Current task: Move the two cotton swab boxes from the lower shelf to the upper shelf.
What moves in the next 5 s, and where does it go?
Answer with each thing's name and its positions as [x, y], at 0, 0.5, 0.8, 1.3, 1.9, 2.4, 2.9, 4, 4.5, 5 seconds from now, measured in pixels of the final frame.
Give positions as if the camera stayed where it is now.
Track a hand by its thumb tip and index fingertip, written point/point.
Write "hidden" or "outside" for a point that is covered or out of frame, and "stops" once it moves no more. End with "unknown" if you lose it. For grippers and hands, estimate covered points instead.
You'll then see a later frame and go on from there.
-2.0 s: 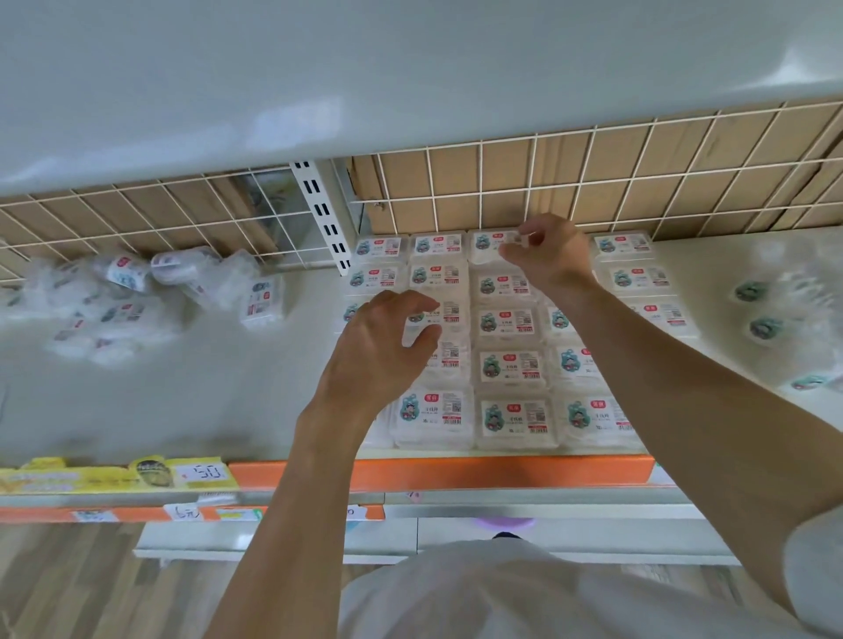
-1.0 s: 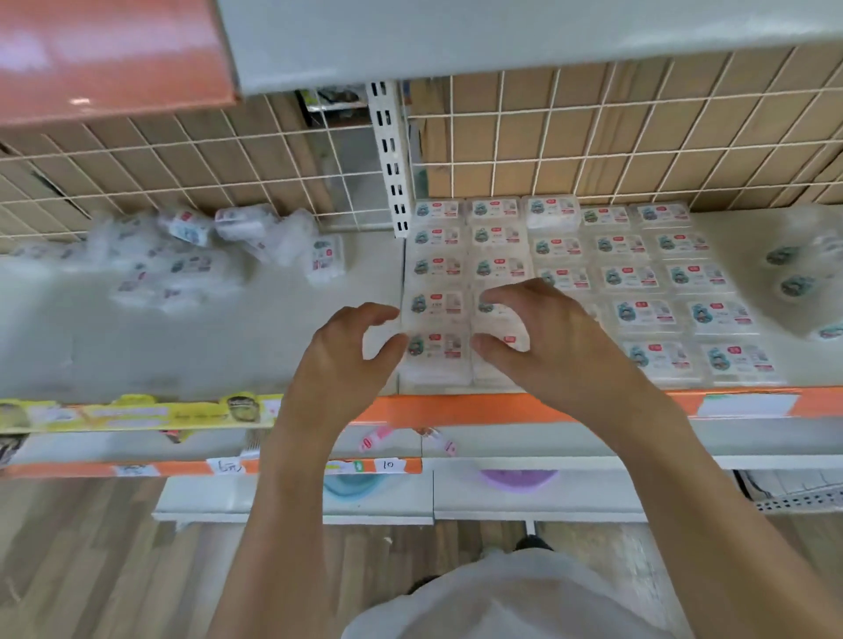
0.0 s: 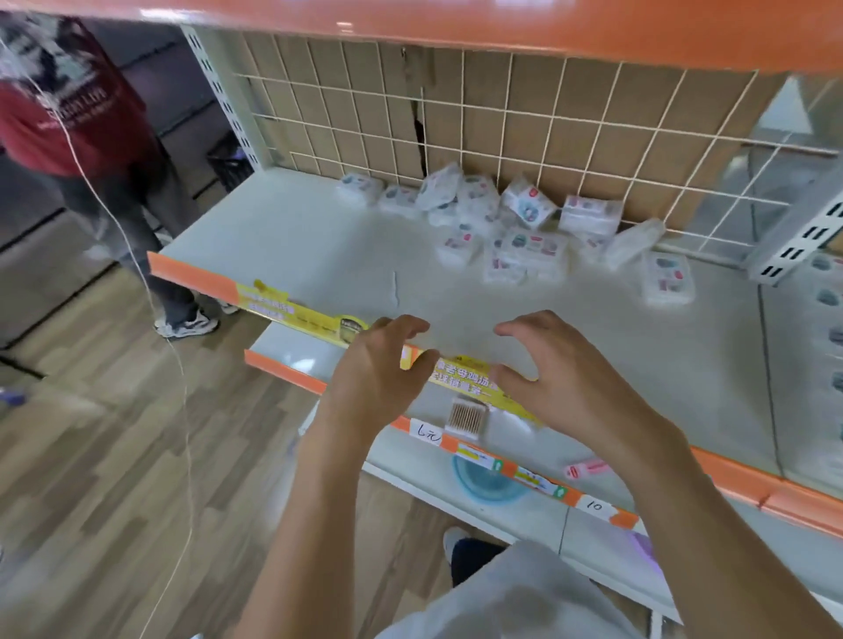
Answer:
clear flat cotton swab box: [457, 245] [457, 245] [457, 245] [455, 242] [433, 258] [416, 266] [447, 253] outside outside outside
clear flat cotton swab box: [535, 249] [535, 249] [535, 249] [535, 253] [524, 255] [516, 277] [543, 295] outside outside outside
left hand: [432, 354]/[428, 327] [446, 276]/[436, 256] [459, 248]/[431, 230] [456, 258]/[438, 235] [433, 244]/[444, 221] [409, 265]/[429, 231] [438, 265]/[450, 228] outside outside outside
right hand: [496, 372]/[500, 334] [511, 290]/[522, 261] [524, 237]/[562, 220] [523, 249]/[563, 252] [511, 259]/[544, 249] [513, 284]/[540, 269] [547, 302]/[581, 287] outside outside outside

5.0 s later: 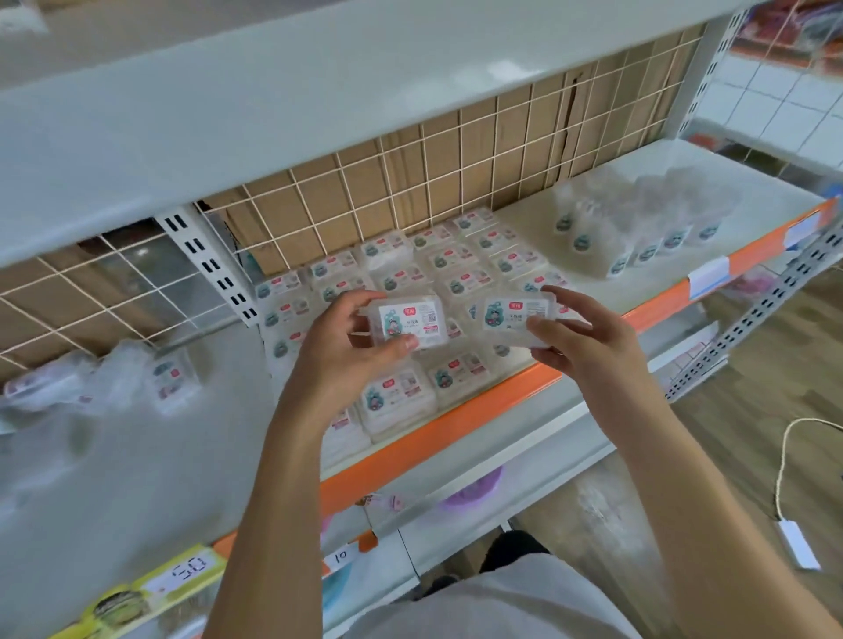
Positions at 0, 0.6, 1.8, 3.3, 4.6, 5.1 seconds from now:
clear flat cotton swab box: [410, 321] [413, 276] [398, 267] stops
clear flat cotton swab box: [515, 316] [507, 261] [451, 276] [415, 299] stops
left hand: [414, 341]/[387, 296] [438, 278]/[403, 254] [402, 276]/[381, 260] [365, 364]/[335, 345] outside outside
right hand: [531, 320]/[539, 288] [522, 256]/[515, 231] [463, 263]/[461, 244] [424, 326]/[408, 294] outside outside

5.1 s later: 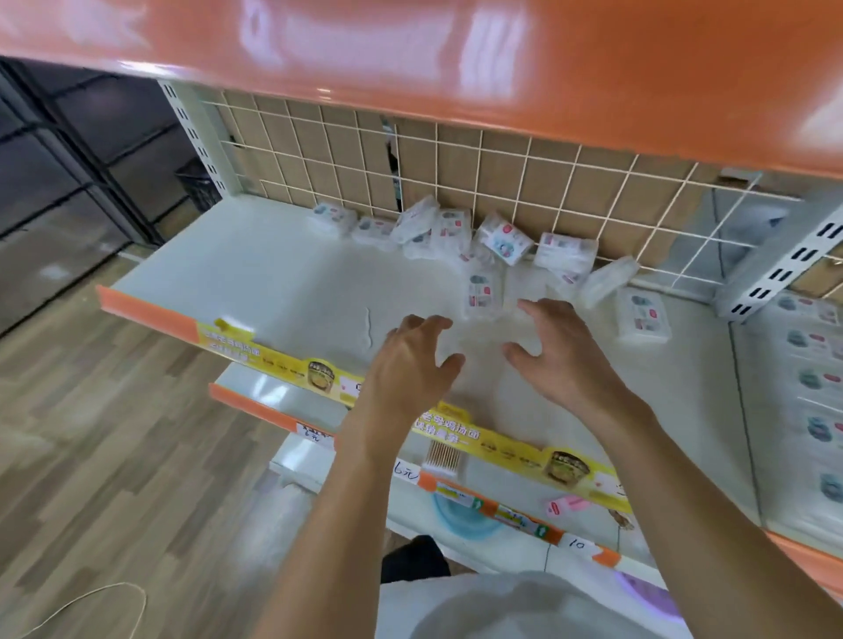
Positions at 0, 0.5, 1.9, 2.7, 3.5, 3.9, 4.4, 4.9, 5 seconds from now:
clear flat cotton swab box: [482, 291] [482, 291] [450, 334] [432, 332] [602, 398] [810, 480] outside outside outside
clear flat cotton swab box: [526, 289] [526, 289] [530, 341] [502, 361] [752, 498] outside outside outside outside
left hand: [458, 356]/[448, 320] [477, 342]/[484, 293] [446, 312]/[434, 299] [411, 312]/[418, 306] [581, 371]/[592, 359] [799, 457]/[795, 437] outside outside outside
right hand: [507, 346]/[522, 302] [507, 339]/[514, 304] [543, 317]/[542, 321] [511, 345]/[529, 332] [799, 519]/[821, 497] outside outside outside outside

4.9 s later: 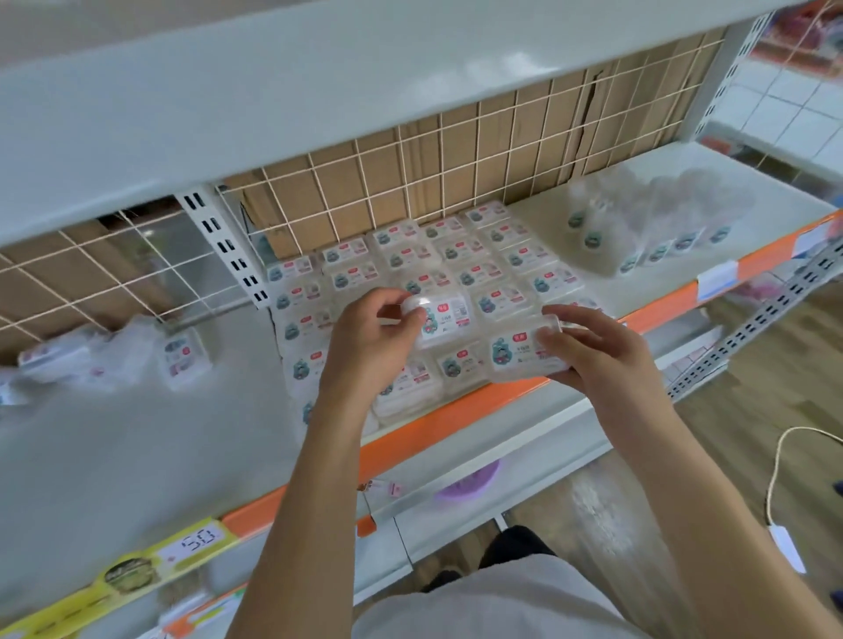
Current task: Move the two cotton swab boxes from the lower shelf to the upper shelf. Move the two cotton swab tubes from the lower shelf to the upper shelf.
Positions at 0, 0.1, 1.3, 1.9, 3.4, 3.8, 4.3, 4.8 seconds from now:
clear flat cotton swab box: [524, 348] [526, 336] [496, 344] [472, 350] [463, 351] stops
left hand: [419, 305]/[414, 295] [425, 306]/[420, 297] [454, 324]/[434, 300] [413, 325]/[412, 312] [215, 504]/[200, 476] [47, 617]/[39, 577] [6, 571]/[3, 538] outside
right hand: [542, 335]/[540, 314] [547, 323]/[546, 302] [505, 318]/[504, 302] [485, 327]/[492, 317] [289, 475]/[272, 405] [118, 582]/[124, 494] [87, 531]/[88, 465] [58, 424]/[60, 368]

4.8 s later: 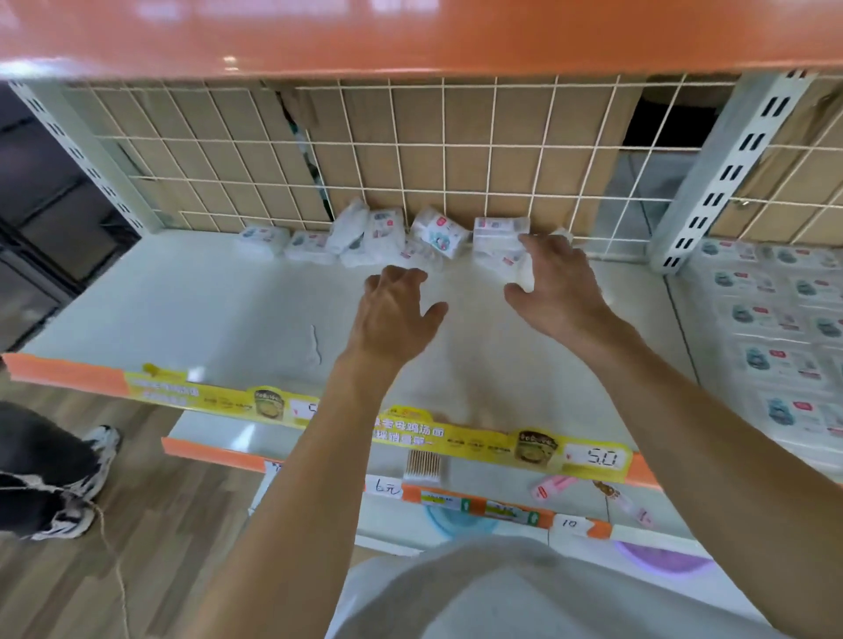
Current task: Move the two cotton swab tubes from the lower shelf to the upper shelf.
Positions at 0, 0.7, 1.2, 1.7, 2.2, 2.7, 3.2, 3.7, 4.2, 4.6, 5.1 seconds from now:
clear round cotton swab tube: [440, 232] [446, 230] [462, 239] [439, 259] [428, 297] [470, 320] [698, 374] outside outside outside outside
clear round cotton swab tube: [501, 233] [507, 238] [520, 260] [508, 319] [490, 336] [544, 339] outside outside outside outside outside
left hand: [441, 305]/[419, 276] [453, 232]/[422, 210] [470, 250]/[441, 216] [449, 266]/[437, 225] [432, 296]/[432, 284] [470, 314]/[467, 292] [714, 375]/[716, 328] outside outside outside outside
right hand: [510, 289]/[524, 244] [508, 259]/[526, 227] [495, 270]/[528, 241] [518, 294]/[507, 285] [492, 293]/[477, 307] [535, 314]/[536, 304] outside outside outside outside outside

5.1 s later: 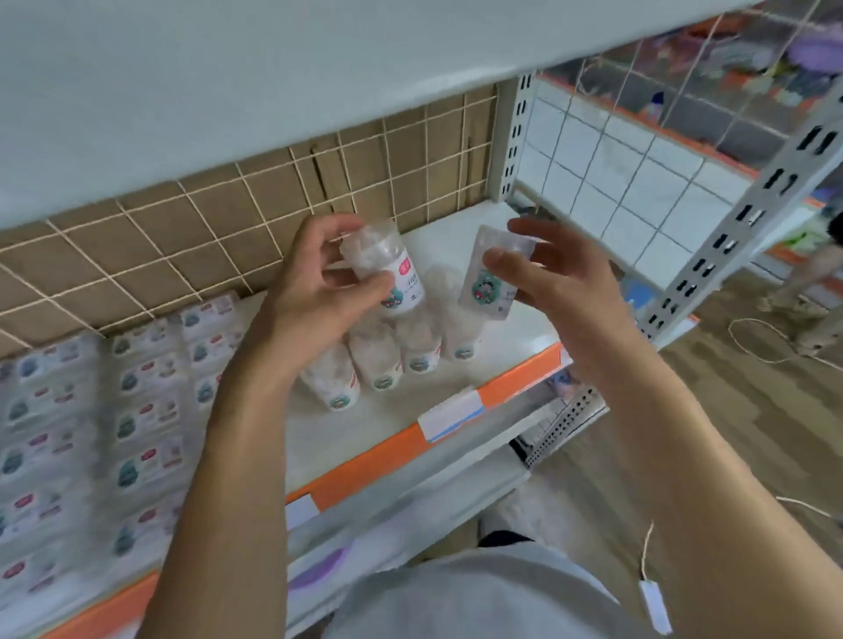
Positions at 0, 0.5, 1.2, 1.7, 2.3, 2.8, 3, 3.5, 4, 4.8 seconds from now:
clear round cotton swab tube: [386, 269] [382, 220] [388, 233] [382, 250] [384, 260] [386, 267] stops
clear round cotton swab tube: [495, 273] [455, 203] [432, 240] [424, 246] [424, 250] stops
left hand: [390, 282]/[367, 227] [402, 235]/[379, 186] [397, 252]/[380, 208] [390, 267]/[377, 231] [386, 243]/[382, 249] [391, 248]/[385, 257] [390, 251]/[387, 257] [386, 254]/[383, 254] [370, 250]/[365, 243] [409, 442]/[392, 416]
right hand: [491, 255]/[508, 228] [444, 205]/[442, 172] [429, 258]/[417, 222] [426, 251]/[410, 231] [423, 236]/[420, 239] [421, 241]/[416, 244] [422, 243]/[418, 246] [420, 240]/[418, 247] [445, 228]/[445, 227] [469, 433]/[443, 381]

